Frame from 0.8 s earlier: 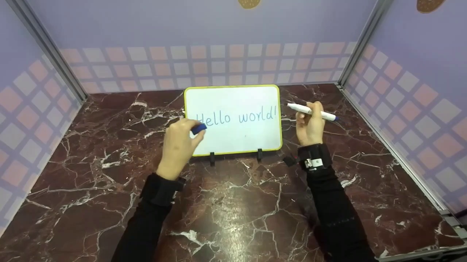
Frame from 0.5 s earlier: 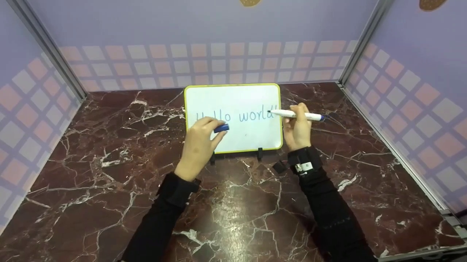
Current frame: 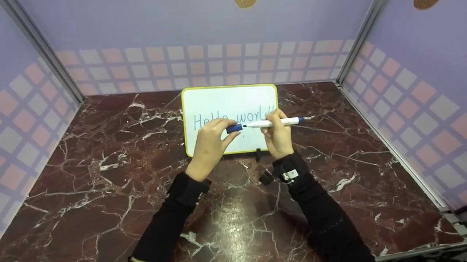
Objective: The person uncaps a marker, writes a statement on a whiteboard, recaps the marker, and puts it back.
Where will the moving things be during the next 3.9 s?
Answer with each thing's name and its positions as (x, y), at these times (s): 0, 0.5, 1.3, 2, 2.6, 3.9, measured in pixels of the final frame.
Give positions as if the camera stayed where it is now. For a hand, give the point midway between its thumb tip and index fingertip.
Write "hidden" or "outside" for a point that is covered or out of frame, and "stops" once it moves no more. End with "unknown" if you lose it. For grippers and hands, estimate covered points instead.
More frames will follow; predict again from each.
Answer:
white marker with blue end: (274, 122) (268, 126) (264, 128) (251, 125) (247, 129) (297, 130)
blue marker cap: (234, 128) (239, 131) (236, 132) (227, 128) (226, 130) (290, 118)
left hand: (236, 126) (242, 128) (240, 129) (230, 126) (229, 128) (166, 121)
right hand: (267, 116) (261, 121) (253, 122) (253, 113) (243, 125) (295, 122)

